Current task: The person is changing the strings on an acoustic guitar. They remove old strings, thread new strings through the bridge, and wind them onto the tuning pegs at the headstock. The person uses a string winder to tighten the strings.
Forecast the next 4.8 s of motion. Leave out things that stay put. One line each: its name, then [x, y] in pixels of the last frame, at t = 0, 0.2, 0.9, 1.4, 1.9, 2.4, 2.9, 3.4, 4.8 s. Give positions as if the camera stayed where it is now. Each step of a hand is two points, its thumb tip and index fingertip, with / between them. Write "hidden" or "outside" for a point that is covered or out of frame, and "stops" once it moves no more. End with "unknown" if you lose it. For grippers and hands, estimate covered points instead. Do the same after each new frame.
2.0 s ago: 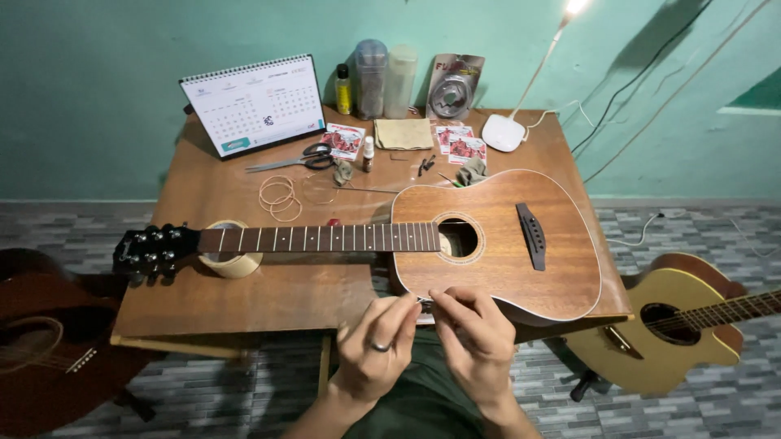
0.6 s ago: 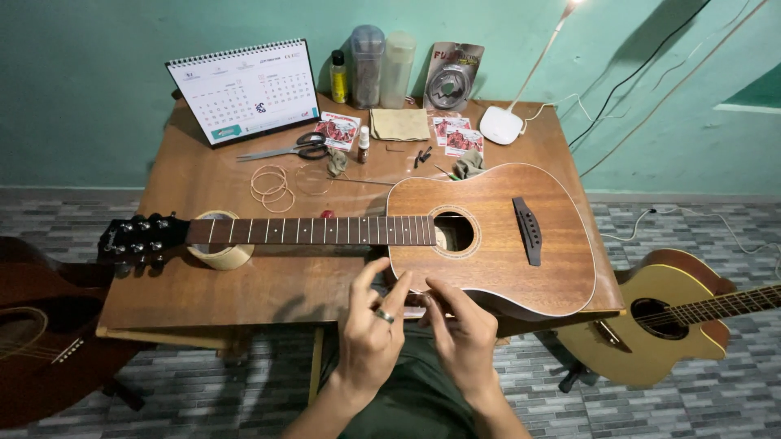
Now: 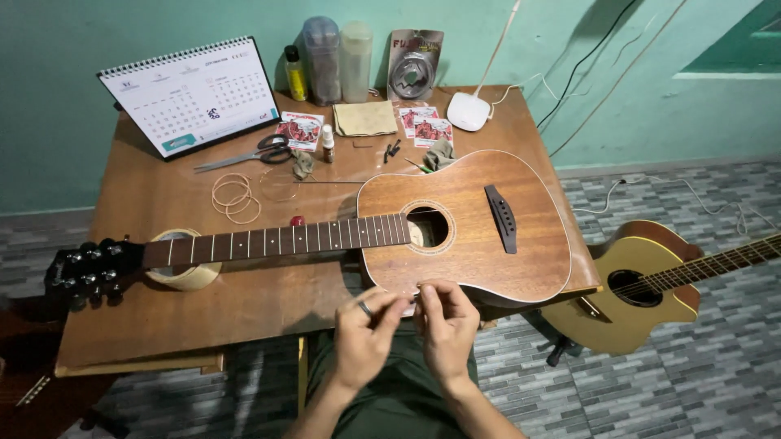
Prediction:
thin metal guitar string: [414, 296] [411, 296] [405, 300] [391, 294] [405, 306] [398, 299] [393, 299] [405, 291] [407, 291]
left hand: [406, 305]/[411, 302] [398, 296]/[402, 289] [383, 290]/[395, 302] [378, 297]/[398, 280] [393, 308]/[400, 301] [387, 299]/[385, 302] [387, 304]/[392, 305] [364, 288]/[377, 290] [377, 267]/[382, 274]
right hand: [427, 289]/[421, 292] [425, 289]/[420, 296] [427, 297]/[424, 289] [396, 292]/[388, 289] [421, 321]/[420, 291] [412, 304]/[407, 298] [398, 307]/[396, 304] [449, 278]/[448, 273] [453, 284]/[442, 281]

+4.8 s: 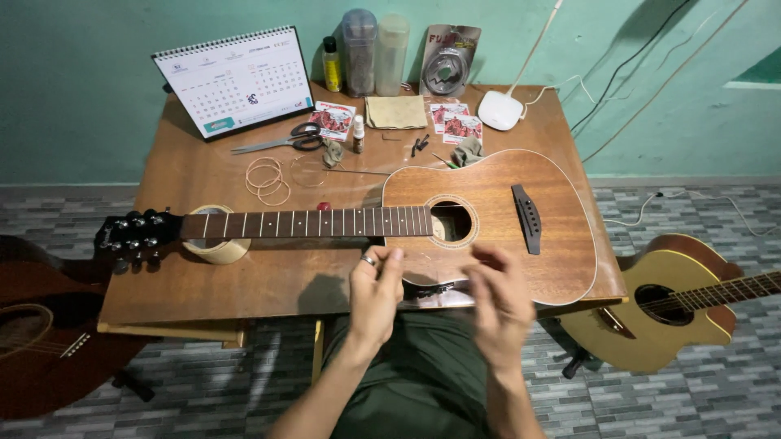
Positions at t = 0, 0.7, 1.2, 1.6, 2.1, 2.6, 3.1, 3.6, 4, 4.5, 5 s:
thin metal guitar string: [427, 278] [419, 287] [430, 290] [426, 290] [429, 281] [441, 266] [477, 266] [439, 280] [442, 279] [418, 285] [425, 294]
left hand: [399, 253]/[403, 260] [403, 252]/[406, 255] [423, 272]/[424, 268] [422, 289]/[423, 279] [419, 287]/[421, 280] [422, 285]/[426, 276] [337, 321]/[336, 299] [422, 267]/[416, 241] [415, 280]/[429, 273] [390, 315]/[429, 275] [422, 296]/[422, 284]
right hand: [474, 274]/[463, 270] [440, 294]/[427, 280] [454, 311]/[439, 311] [456, 300]/[455, 318] [440, 309]/[426, 300] [450, 263]/[448, 280] [498, 263]/[484, 279] [473, 301]/[462, 320] [467, 289]/[465, 280] [451, 292]/[443, 276] [436, 298]/[429, 289]

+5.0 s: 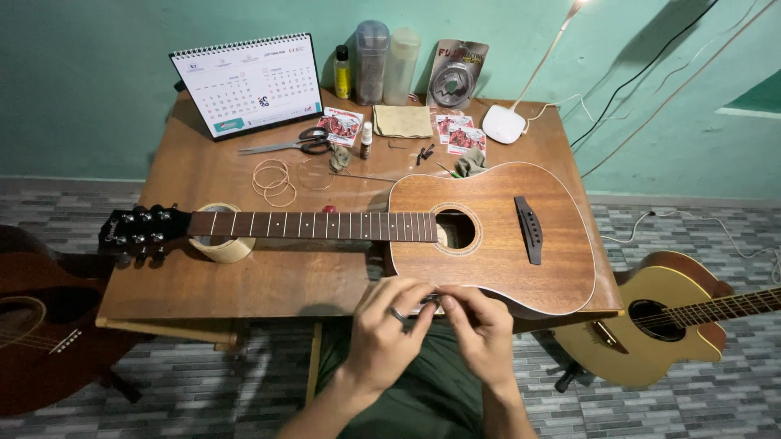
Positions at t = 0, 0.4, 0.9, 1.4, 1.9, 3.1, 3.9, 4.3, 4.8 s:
thin metal guitar string: [434, 296] [440, 294] [435, 300] [430, 301] [388, 290] [439, 320] [432, 305] [394, 273] [357, 225]
left hand: [432, 298]/[433, 286] [421, 305]/[427, 300] [408, 303]/[416, 308] [365, 357]/[431, 323] [259, 300]/[259, 325] [423, 353]/[433, 348] [404, 321]/[412, 333] [309, 315]/[317, 316] [167, 244]/[174, 243]
right hand: [444, 301]/[437, 292] [459, 305]/[454, 300] [456, 297]/[456, 287] [464, 284]/[447, 285] [513, 281]/[493, 296] [461, 293]/[457, 281] [457, 303]/[453, 286] [533, 241]/[527, 234] [534, 215]/[533, 215]

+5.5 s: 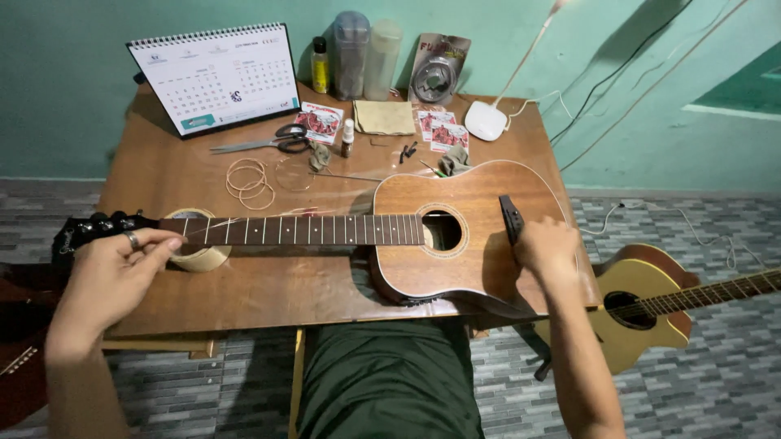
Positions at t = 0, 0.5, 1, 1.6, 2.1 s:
thin metal guitar string: [305, 213] [296, 216] [297, 225] [345, 224] [342, 224]
left hand: [174, 245]/[180, 243] [196, 250]/[201, 248] [206, 248]/[212, 245] [204, 244]/[208, 244] [199, 245]/[201, 245]
right hand: [532, 236]/[531, 230] [430, 141]/[422, 140] [437, 137]/[434, 138] [531, 218]/[532, 217] [518, 223]/[517, 216]

